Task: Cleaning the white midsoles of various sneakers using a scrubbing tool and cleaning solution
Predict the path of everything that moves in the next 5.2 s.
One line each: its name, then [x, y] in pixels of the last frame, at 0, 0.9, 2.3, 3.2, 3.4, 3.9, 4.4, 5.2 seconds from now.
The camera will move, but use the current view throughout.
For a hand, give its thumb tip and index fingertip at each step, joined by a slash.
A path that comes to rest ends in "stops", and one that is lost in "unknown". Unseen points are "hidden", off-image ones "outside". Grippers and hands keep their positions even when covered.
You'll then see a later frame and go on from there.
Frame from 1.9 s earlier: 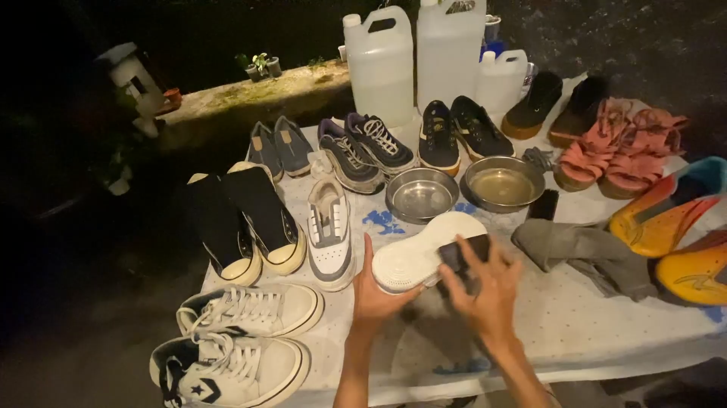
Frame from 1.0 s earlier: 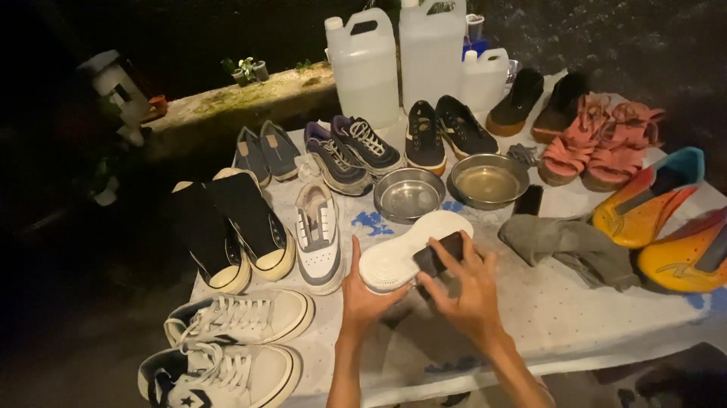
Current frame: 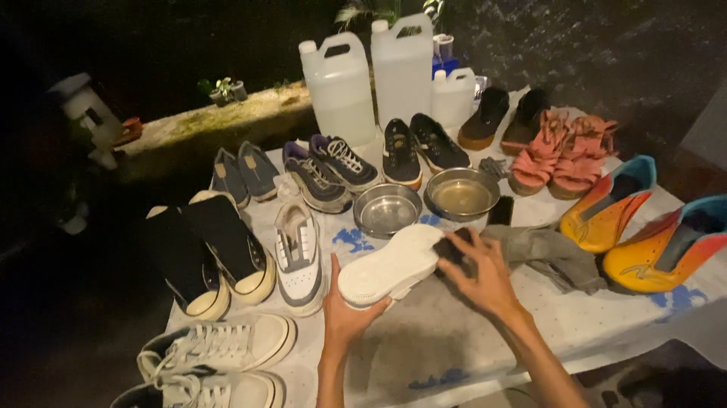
black scrubbing brush: [454, 245] [451, 247] [427, 235] [368, 263] [374, 252] [364, 274] [367, 287] [391, 264]
left hand: [385, 297]/[328, 253] [388, 295]/[326, 251] [391, 306]/[329, 257] [388, 308]/[328, 258] [384, 313]/[324, 257] [366, 300]/[322, 258] [372, 298]/[326, 256] [390, 308]/[323, 256]
right hand: [440, 264]/[447, 231] [442, 269]/[440, 235] [413, 248]/[419, 221] [353, 287]/[356, 252] [357, 268]/[365, 239] [351, 299]/[351, 262] [347, 315]/[355, 280] [374, 283]/[382, 252]

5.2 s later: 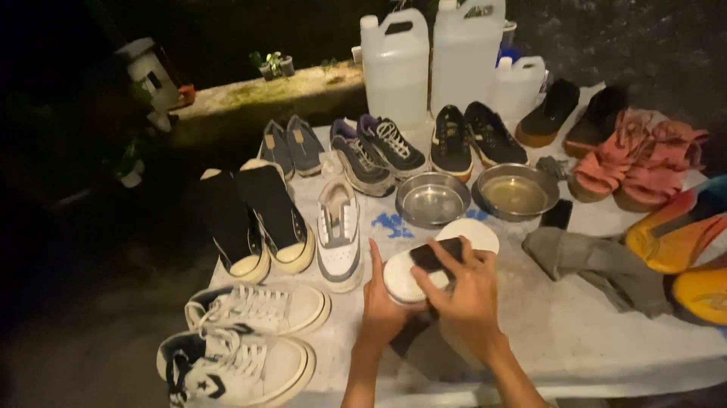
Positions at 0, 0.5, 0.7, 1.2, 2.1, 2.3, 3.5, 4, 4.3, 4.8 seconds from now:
black scrubbing brush: [437, 254] [442, 253] [446, 257] [451, 259] [445, 262] [430, 278] [440, 268] [483, 251] [466, 262] [465, 264]
right hand: [418, 271]/[429, 241] [417, 274]/[431, 242] [428, 278]/[436, 244] [428, 276]/[441, 244] [423, 281]/[436, 248] [416, 298]/[429, 264] [423, 291]/[430, 254] [463, 271]/[470, 240] [446, 285]/[455, 252] [441, 282]/[458, 252]

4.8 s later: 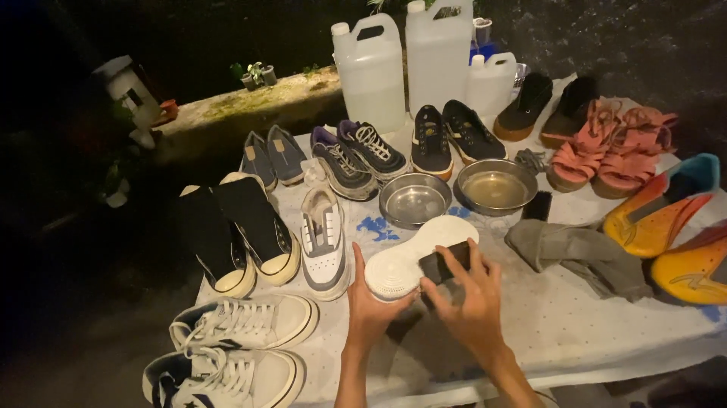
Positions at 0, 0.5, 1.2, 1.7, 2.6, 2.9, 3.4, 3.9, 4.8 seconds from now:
black scrubbing brush: [445, 262] [404, 285] [424, 281] [437, 267] [444, 252] [469, 242] [462, 249] [470, 242] [442, 241]
right hand: [424, 281]/[438, 251] [386, 309]/[394, 272] [405, 303]/[411, 269] [417, 291]/[427, 255] [424, 273]/[434, 239] [452, 254]/[461, 230] [446, 270]/[451, 236] [454, 261]/[462, 229] [425, 264]/[432, 226]

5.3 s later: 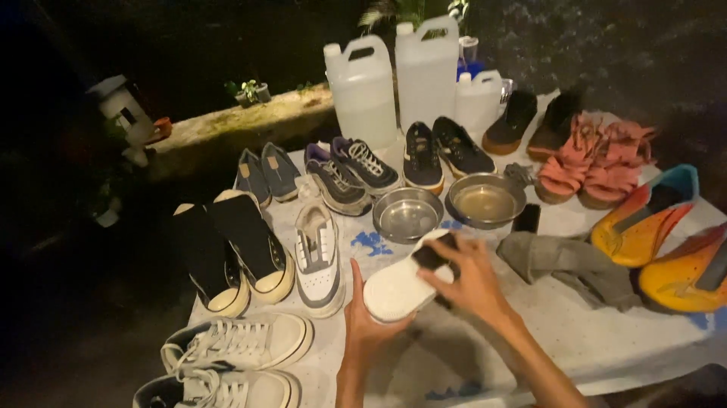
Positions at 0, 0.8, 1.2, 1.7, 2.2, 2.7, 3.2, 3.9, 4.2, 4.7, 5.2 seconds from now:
white sneaker with grey trim: [411, 278] [412, 279] [412, 278] [411, 278] [411, 276] [413, 278] [413, 280] [413, 274] [415, 281] [413, 286] [419, 290]
black scrubbing brush: [436, 250] [439, 248] [443, 250] [439, 243] [444, 245] [444, 251] [435, 244] [466, 242] [459, 234] [435, 243] [465, 234]
left hand: [411, 315]/[346, 259] [412, 311]/[346, 258] [410, 311]/[347, 257] [411, 312]/[347, 256] [412, 312]/[347, 256] [411, 314]/[346, 258] [414, 313]/[348, 257] [410, 309]/[345, 258] [410, 318]/[350, 261] [412, 321]/[353, 258] [414, 337]/[358, 263]
right hand: [420, 275]/[427, 237] [432, 275]/[421, 244] [438, 278]/[426, 246] [433, 274]/[419, 240] [442, 275]/[426, 245] [442, 283]/[424, 251] [433, 276]/[417, 244] [454, 258]/[455, 227] [445, 246]/[453, 219] [420, 266]/[423, 231] [450, 246]/[456, 226]

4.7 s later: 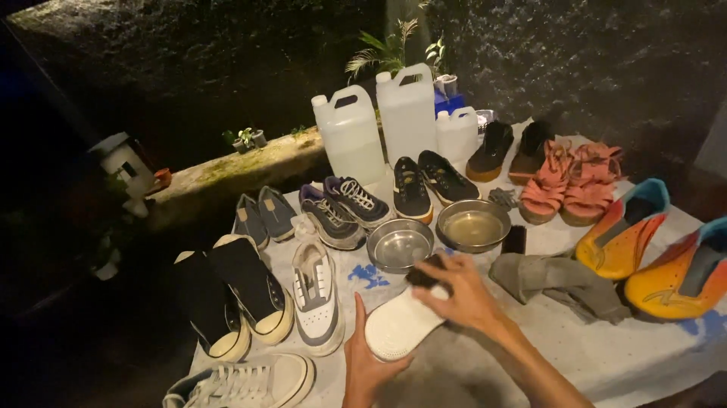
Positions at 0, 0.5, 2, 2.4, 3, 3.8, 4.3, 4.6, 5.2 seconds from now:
black scrubbing brush: [427, 271] [455, 261] [443, 293] [444, 308] [458, 277] [445, 267] [435, 264] [423, 280] [459, 278]
left hand: [411, 352]/[350, 292] [415, 368]/[354, 297] [410, 359]/[351, 300] [408, 356]/[350, 302] [407, 359]/[350, 301] [409, 360]/[350, 300] [408, 361]/[350, 301] [410, 360]/[349, 302] [405, 352]/[350, 302]
right hand: [415, 295]/[415, 260] [442, 273]/[447, 253] [431, 319]/[431, 281] [432, 335]/[430, 299] [438, 289]/[448, 265] [428, 280]/[436, 253] [420, 271]/[429, 254] [414, 296]/[417, 267] [448, 290]/[450, 262]

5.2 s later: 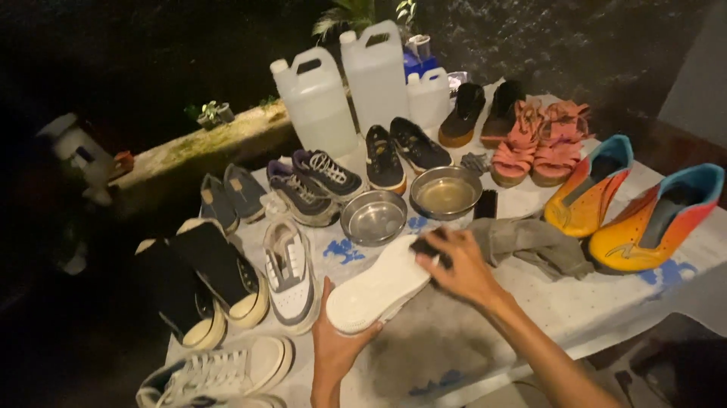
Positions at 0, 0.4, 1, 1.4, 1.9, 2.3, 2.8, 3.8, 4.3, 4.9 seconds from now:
black scrubbing brush: [429, 246] [434, 258] [450, 241] [439, 247] [436, 237] [427, 234] [423, 237] [432, 236] [448, 248] [432, 255]
right hand: [419, 259]/[421, 231] [425, 284]/[416, 250] [440, 255]/[431, 224] [429, 260]/[416, 234] [424, 250]/[420, 223] [417, 248]/[417, 223] [410, 247]/[417, 225] [418, 245]/[430, 225] [435, 262]/[429, 232] [419, 263]/[425, 237]

